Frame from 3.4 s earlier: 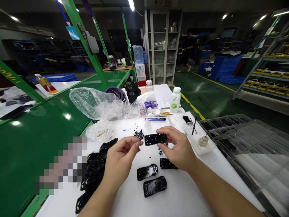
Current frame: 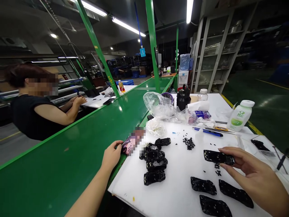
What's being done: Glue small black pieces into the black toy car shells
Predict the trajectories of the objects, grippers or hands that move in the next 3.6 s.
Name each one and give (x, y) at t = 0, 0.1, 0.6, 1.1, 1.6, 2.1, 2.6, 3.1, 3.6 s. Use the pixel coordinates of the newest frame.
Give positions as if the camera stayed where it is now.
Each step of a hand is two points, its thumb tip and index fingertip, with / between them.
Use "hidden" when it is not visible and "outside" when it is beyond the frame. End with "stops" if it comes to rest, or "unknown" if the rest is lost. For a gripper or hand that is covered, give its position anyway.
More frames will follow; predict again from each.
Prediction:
left hand: (120, 144)/(123, 143) (121, 145)/(124, 143) (126, 146)/(127, 144) (128, 146)/(127, 143) (128, 147)/(126, 143) (125, 146)/(126, 143) (123, 146)/(126, 143) (122, 147)/(126, 142) (130, 147)/(132, 140)

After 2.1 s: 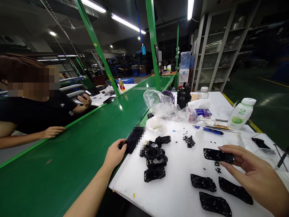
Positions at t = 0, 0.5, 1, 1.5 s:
left hand: (126, 144)/(127, 141) (123, 144)/(126, 141) (123, 145)/(127, 140) (130, 144)/(132, 138)

